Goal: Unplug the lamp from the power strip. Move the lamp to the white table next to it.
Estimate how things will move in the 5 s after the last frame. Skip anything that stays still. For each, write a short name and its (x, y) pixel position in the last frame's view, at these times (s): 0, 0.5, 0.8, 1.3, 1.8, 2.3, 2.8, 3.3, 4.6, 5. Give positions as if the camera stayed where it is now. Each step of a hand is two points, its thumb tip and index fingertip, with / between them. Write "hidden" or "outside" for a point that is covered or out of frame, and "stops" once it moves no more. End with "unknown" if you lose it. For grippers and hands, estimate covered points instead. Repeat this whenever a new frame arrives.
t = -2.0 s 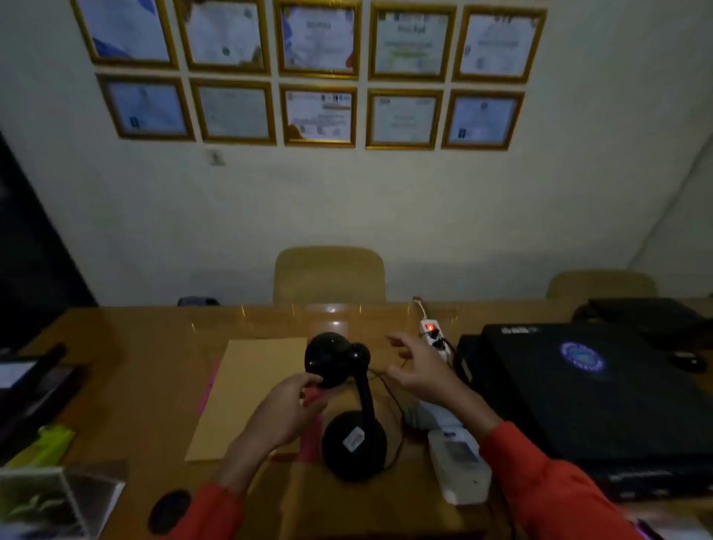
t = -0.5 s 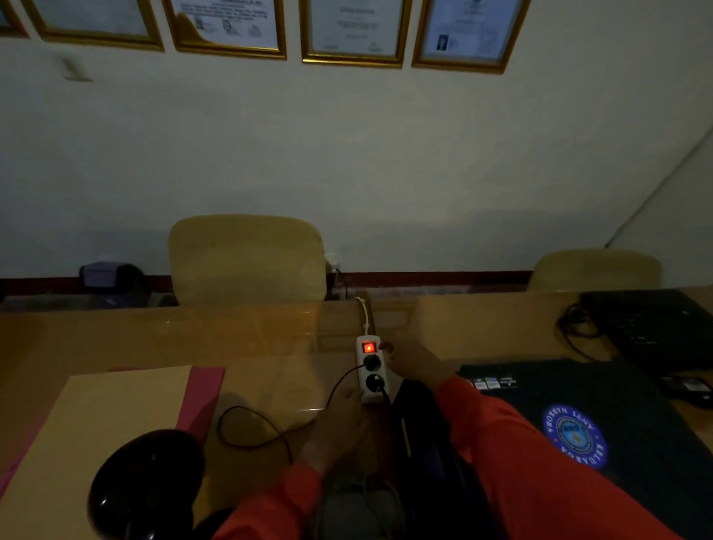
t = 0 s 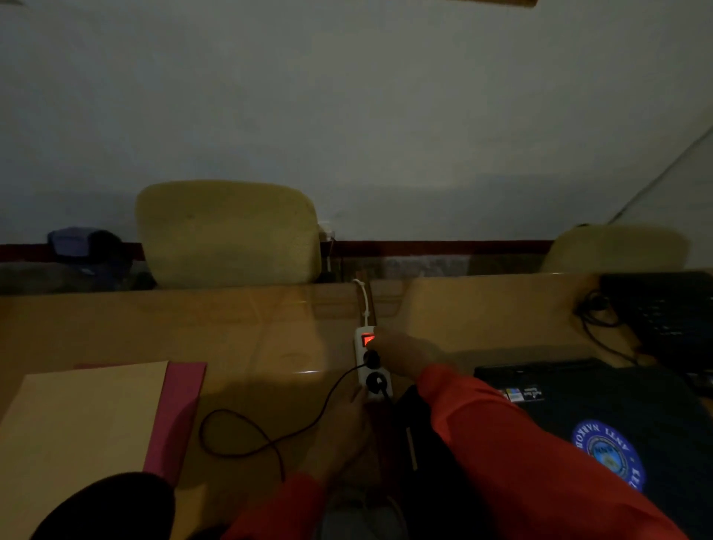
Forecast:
black desk lamp: (109, 514) (109, 514) (109, 514) (109, 514) (109, 514) (109, 514) outside outside hidden hidden
black two-pin lamp plug: (372, 360) (372, 359) (372, 359) (361, 323) (303, 388) outside outside outside hidden hidden

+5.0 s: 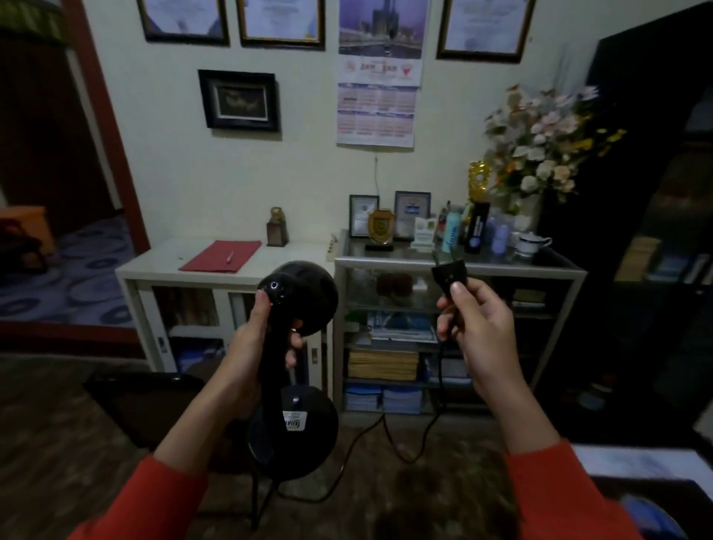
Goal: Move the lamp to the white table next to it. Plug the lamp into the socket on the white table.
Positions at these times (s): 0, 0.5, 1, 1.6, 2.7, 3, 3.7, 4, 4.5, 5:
black desk lamp: (283, 370) (262, 259) (268, 224) (285, 216) (286, 229) (288, 220) stops
black two-pin lamp plug: (450, 276) (351, 204) (328, 185) (329, 181) (327, 211) (329, 226) (331, 249) stops
left hand: (267, 292)/(309, 325) (252, 209)/(274, 223) (265, 191)/(279, 207) (279, 188)/(291, 201) (284, 209)/(292, 221) (299, 220)/(289, 217) (325, 253)/(325, 251) stops
right hand: (452, 284)/(443, 289) (352, 207)/(347, 208) (328, 187)/(325, 187) (330, 182)/(328, 182) (326, 206)/(329, 207) (330, 222)/(331, 220) (333, 240)/(335, 241) (328, 244)/(330, 242) stops

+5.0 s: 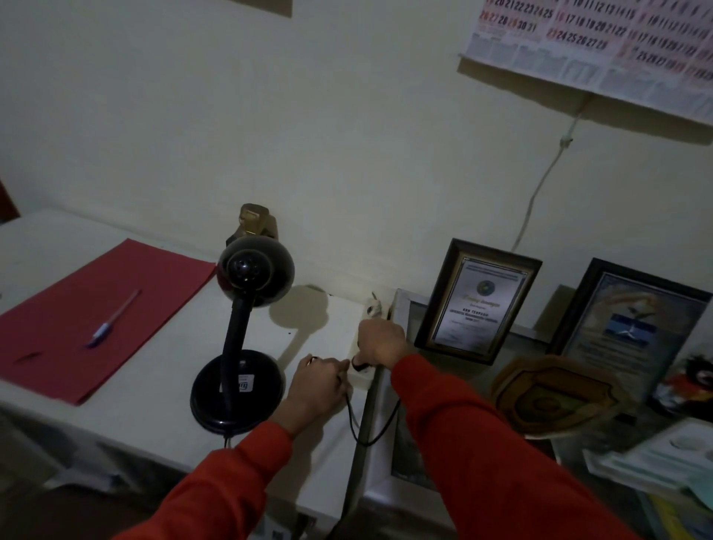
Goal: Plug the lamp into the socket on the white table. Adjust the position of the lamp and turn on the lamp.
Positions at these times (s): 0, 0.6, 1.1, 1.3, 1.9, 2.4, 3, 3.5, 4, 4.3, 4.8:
black desk lamp: (238, 332) (238, 332) (239, 334) (252, 326) (285, 291) (286, 272) (288, 260) stops
left hand: (340, 376)/(345, 363) (289, 386)/(308, 380) (206, 418)/(221, 367) (237, 403)/(224, 369) (275, 372)/(272, 343) (277, 362)/(286, 337) (280, 341)/(283, 308) (277, 343)/(284, 310) (264, 349)/(262, 328) stops
right hand: (361, 358)/(369, 349) (343, 356)/(343, 345) (216, 370)/(234, 358) (241, 358)/(254, 344) (302, 314)/(308, 297) (312, 290)/(311, 270) (310, 279)/(308, 253) (309, 274)/(312, 251) (283, 318)/(286, 297) (279, 331)/(282, 298) (277, 336)/(280, 295)

